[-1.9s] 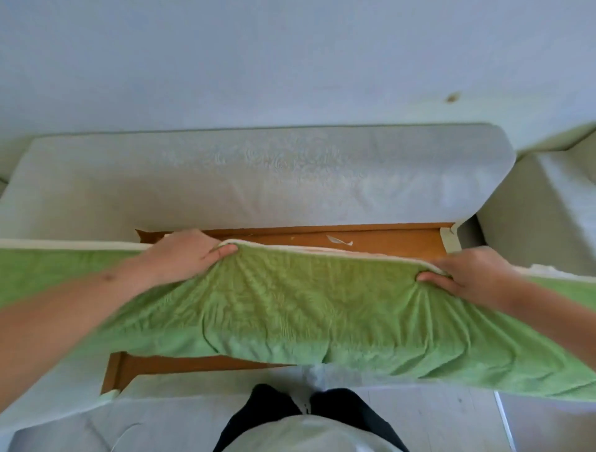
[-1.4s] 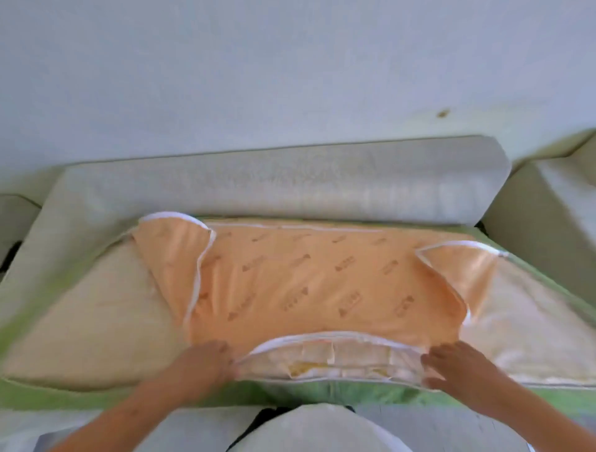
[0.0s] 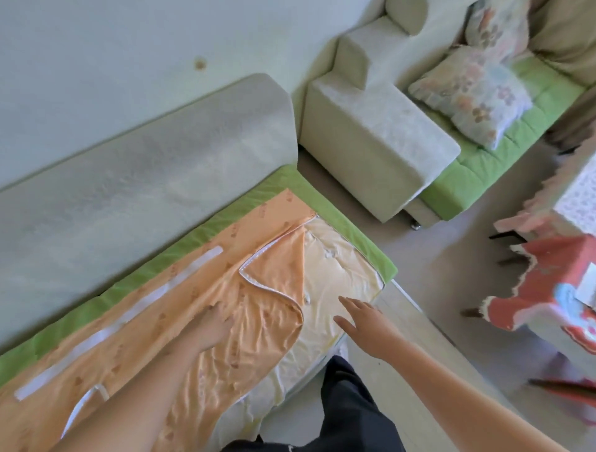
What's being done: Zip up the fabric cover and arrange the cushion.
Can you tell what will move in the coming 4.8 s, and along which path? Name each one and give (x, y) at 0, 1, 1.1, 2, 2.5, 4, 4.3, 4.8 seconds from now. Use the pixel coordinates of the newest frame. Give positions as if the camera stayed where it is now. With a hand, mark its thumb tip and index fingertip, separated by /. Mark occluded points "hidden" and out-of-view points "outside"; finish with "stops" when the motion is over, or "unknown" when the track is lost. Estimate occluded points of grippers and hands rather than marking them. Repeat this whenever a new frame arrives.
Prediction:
green sofa cushion with zippered orange underside: (172, 340) (172, 340) (270, 268) (325, 234) (315, 236) (334, 240) (343, 252) (366, 275)
left hand: (235, 313)/(224, 301) (259, 267)/(245, 282) (256, 265)/(243, 282) (336, 234)/(334, 238) (309, 225)/(307, 223) (341, 251)/(342, 248) (350, 256)/(351, 252) (369, 274)/(370, 271)
right hand: (335, 315)/(340, 292) (329, 220)/(330, 216) (322, 221)/(323, 217) (323, 221)/(321, 217) (320, 213)/(319, 212) (339, 227)/(342, 225) (348, 238)/(351, 234) (367, 257)/(370, 252)

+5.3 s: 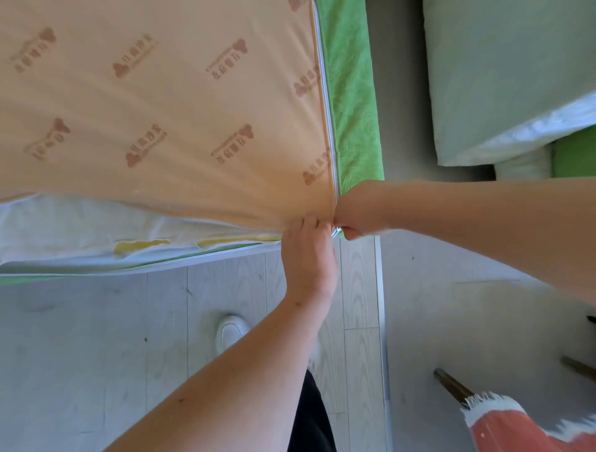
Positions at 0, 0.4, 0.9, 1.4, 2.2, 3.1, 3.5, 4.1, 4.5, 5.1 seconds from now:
green sofa cushion with zippered orange underside: (177, 121) (170, 140) (176, 160) (168, 155) (133, 143) (38, 153) outside outside outside outside
left hand: (315, 255)/(326, 242) (276, 246)/(279, 230) (261, 275)/(260, 255) (239, 257)/(248, 253) (168, 246)/(178, 248) (38, 237)/(46, 237) outside outside outside outside
right hand: (349, 227)/(358, 225) (337, 250)/(340, 253) (324, 256)/(330, 267) (322, 258)/(328, 266) (213, 266)/(218, 275) (109, 270)/(112, 278) (68, 273)/(70, 281) outside outside outside

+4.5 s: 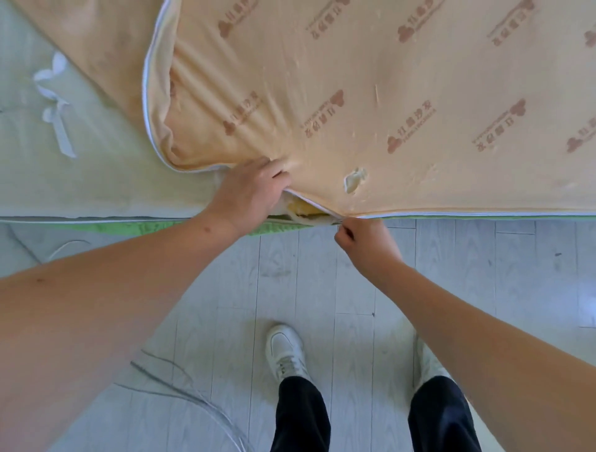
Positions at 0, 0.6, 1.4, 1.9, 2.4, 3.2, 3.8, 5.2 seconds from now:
green sofa cushion with zippered orange underside: (345, 103) (269, 93) (180, 105) (171, 121) (151, 103) (136, 83) (145, 104) (112, 108)
left hand: (266, 191)/(275, 192) (196, 214)/(196, 218) (102, 194)/(117, 195) (142, 250)/(143, 240) (98, 228)/(97, 232) outside/(27, 169) (9, 226)/(40, 235) (32, 210)/(40, 226)
right hand: (348, 233)/(355, 242) (263, 232)/(269, 238) (195, 226)/(196, 235) (194, 225)/(196, 239) (163, 226)/(159, 240) (171, 217)/(167, 243) (169, 231)/(166, 248) (118, 229)/(127, 246)

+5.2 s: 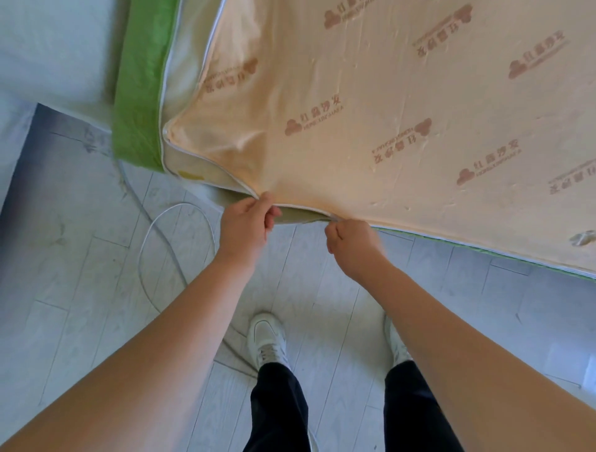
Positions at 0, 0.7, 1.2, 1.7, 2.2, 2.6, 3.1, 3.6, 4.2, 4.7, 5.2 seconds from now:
green sofa cushion with zippered orange underside: (400, 116) (367, 97) (365, 94) (353, 64) (373, 75) (374, 69) (379, 89) (387, 78) (403, 101) (405, 89) outside
left hand: (269, 194)/(280, 215) (203, 116)/(198, 137) (129, 204)/(140, 210) (184, 182)/(186, 184) (180, 181)/(185, 204) (176, 144)/(149, 139) (166, 143)/(164, 140) (166, 116)/(160, 112) outside outside outside
right hand: (333, 231)/(335, 249) (250, 211)/(251, 231) (160, 183)/(166, 196) (166, 176)/(163, 178) (162, 128)/(163, 120) (165, 121)/(177, 121) (172, 61)/(189, 53) outside outside outside outside

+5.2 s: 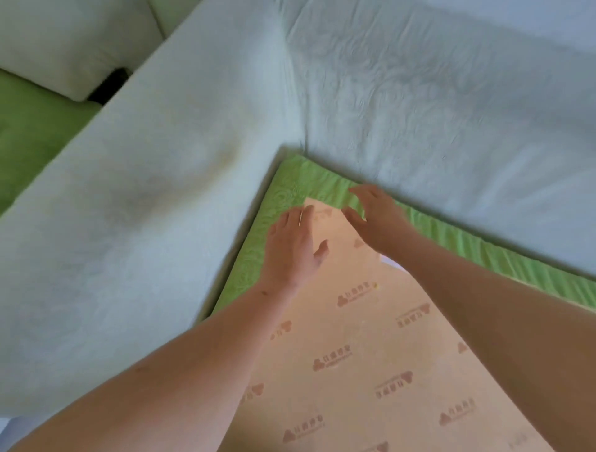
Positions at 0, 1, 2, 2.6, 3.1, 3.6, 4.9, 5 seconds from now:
green sofa cushion with zippered orange underside: (391, 340) (391, 340) (391, 340) (391, 340) (391, 340) (525, 382) outside outside

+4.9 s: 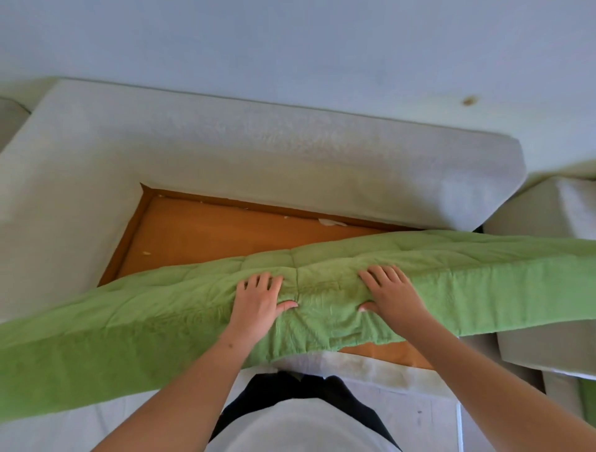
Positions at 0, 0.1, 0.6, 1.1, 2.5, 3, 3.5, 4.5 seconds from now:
green sofa cushion with zippered orange underside: (303, 303) (300, 301) (286, 293) (263, 270) (301, 289) (301, 289) (301, 289) (169, 229)
left hand: (296, 303)/(274, 284) (297, 297)/(269, 283) (257, 286)/(222, 294) (229, 205)/(193, 219) (243, 229)/(241, 210) (138, 248)/(131, 229) outside (142, 191)/(145, 201)
right hand: (358, 313)/(365, 276) (356, 298)/(366, 270) (346, 279)/(362, 262) (377, 231)/(382, 214) (380, 278)/(381, 253) (240, 245)/(250, 220) (60, 221)/(102, 200) (154, 188)/(170, 190)

